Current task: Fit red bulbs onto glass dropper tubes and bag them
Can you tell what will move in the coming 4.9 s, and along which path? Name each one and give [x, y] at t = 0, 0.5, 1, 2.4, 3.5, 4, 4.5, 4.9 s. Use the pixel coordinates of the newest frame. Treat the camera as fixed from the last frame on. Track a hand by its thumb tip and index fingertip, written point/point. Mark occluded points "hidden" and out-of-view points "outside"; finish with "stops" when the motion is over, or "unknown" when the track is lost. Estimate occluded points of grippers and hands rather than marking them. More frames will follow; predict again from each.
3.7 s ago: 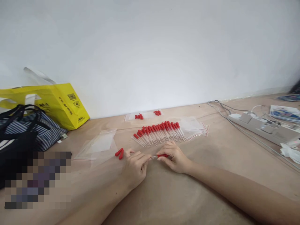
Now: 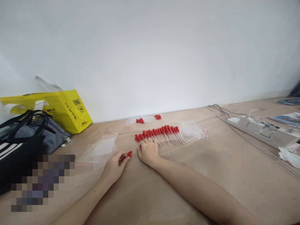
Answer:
red rubber bulb: [123, 158] [127, 154] [143, 158] [146, 162] [146, 161] [145, 159] [144, 155] [126, 144]
glass dropper tube: [136, 146] [145, 156] [154, 158] [155, 161] [155, 160] [154, 159] [155, 155] [138, 151]
red rubber bulb: [129, 154] [134, 151] [141, 150] [120, 173] stops
left hand: [129, 157]/[127, 158] [131, 153]/[129, 153] [144, 158]/[144, 159] [148, 162]/[150, 164] [148, 158]/[151, 159] [149, 160]/[151, 158] [146, 155]/[149, 156] [124, 147]/[131, 147]
right hand: [139, 148]/[141, 148] [150, 156]/[153, 158] [157, 160]/[160, 156] [156, 162]/[157, 165] [162, 157]/[160, 160] [160, 158]/[159, 161] [159, 157]/[158, 158] [153, 150]/[153, 153]

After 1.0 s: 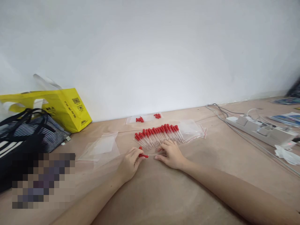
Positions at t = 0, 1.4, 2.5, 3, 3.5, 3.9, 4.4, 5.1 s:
red rubber bulb: [143, 156] [147, 159] [146, 158] [145, 157] [145, 153] [126, 142] [130, 140] [136, 136]
glass dropper tube: [154, 155] [155, 158] [155, 157] [155, 156] [155, 153] [138, 149] [135, 148] [140, 146]
red rubber bulb: [141, 148] [120, 171] stops
left hand: [144, 156]/[144, 157] [148, 160]/[149, 162] [148, 156]/[151, 157] [149, 157]/[151, 156] [146, 153]/[149, 154] [124, 145]/[131, 146] [129, 141]/[133, 141] [134, 137]/[135, 139]
right hand: [156, 157]/[159, 154] [156, 159]/[157, 163] [162, 155]/[160, 157] [160, 156]/[158, 159] [158, 155]/[158, 156] [152, 148]/[153, 151] [139, 143]/[141, 143] [165, 150]/[168, 152]

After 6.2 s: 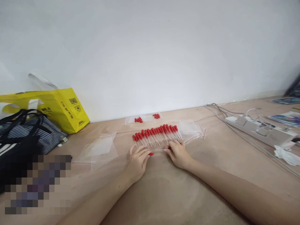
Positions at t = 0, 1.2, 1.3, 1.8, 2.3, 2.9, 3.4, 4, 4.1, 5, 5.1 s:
red rubber bulb: [150, 154] [150, 158] [151, 159] [151, 160] [148, 161] [147, 160] [146, 158] [153, 133] [150, 133] hidden hidden
glass dropper tube: [161, 150] [158, 157] [158, 159] [158, 159] [156, 160] [156, 158] [155, 158] [158, 141] [154, 141] hidden hidden
clear zip bag: [102, 146] [102, 146] [102, 146] [102, 146] [102, 146] [102, 146] [102, 146] [103, 144] [103, 144] [147, 166] [147, 167]
left hand: [149, 155]/[153, 153] [151, 157]/[153, 159] [151, 158]/[154, 160] [152, 159]/[154, 161] [150, 162]/[153, 158] [148, 159]/[149, 162] [147, 158]/[148, 160] [115, 145]/[108, 142] [115, 145]/[106, 145] [133, 177]/[141, 175] [138, 183]/[142, 175]
right hand: [166, 149]/[167, 151] [162, 157]/[162, 159] [163, 157]/[162, 159] [160, 159]/[159, 162] [157, 160]/[157, 162] [161, 157]/[159, 160] [158, 158]/[158, 159] [157, 139]/[155, 136] [154, 138]/[152, 136] [170, 149]/[170, 153] [172, 153]/[172, 156]

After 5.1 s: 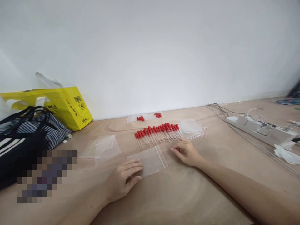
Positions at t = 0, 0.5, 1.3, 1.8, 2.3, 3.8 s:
clear zip bag: [149, 162] [148, 162] [150, 162] [148, 162] [146, 163] [145, 167]
glass dropper with red bulb: hidden hidden hidden [156, 133] [159, 129] [150, 164]
left hand: [140, 178]/[144, 170] [152, 178]/[156, 158] [149, 175]/[150, 153] [144, 175]/[146, 154] [146, 174]/[148, 155] [147, 176]/[148, 158]
right hand: [172, 150]/[173, 153] [166, 168]/[162, 161] [162, 166]/[159, 163] [149, 133]/[153, 133] [158, 129]/[159, 130] [156, 164]/[157, 161]

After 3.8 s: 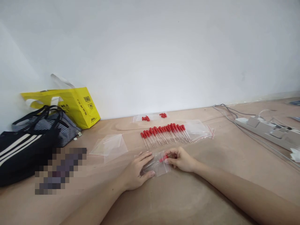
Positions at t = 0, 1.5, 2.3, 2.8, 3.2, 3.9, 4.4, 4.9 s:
glass dropper with red bulb: [157, 162] [153, 167] stops
glass dropper with red bulb: hidden [164, 135] [162, 132] [177, 142] [174, 148] [162, 161] [152, 166] [152, 164]
left hand: [154, 174]/[155, 156] [143, 178]/[148, 161] [144, 179]/[148, 163] [143, 178]/[148, 161] [143, 175]/[148, 161] [144, 176]/[148, 160] [144, 176]/[148, 160] [141, 173]/[146, 162]
right hand: [163, 162]/[164, 160] [164, 137]/[165, 137] [164, 136]/[167, 140] [173, 143]/[175, 141] [173, 146]/[176, 143] [166, 159]/[169, 157] [161, 163]/[161, 163] [156, 136]/[158, 134]

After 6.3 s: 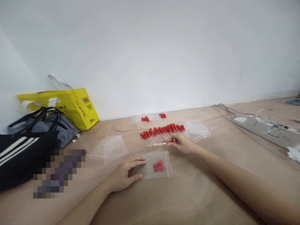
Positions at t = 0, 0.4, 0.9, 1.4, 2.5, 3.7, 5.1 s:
glass dropper with red bulb: [165, 144] [185, 151] [187, 150] [166, 156] [153, 163] stops
right hand: [168, 144]/[170, 145] [188, 151]/[190, 151] [190, 150]/[192, 150] [171, 157]/[172, 156] [159, 159]/[159, 153] unknown

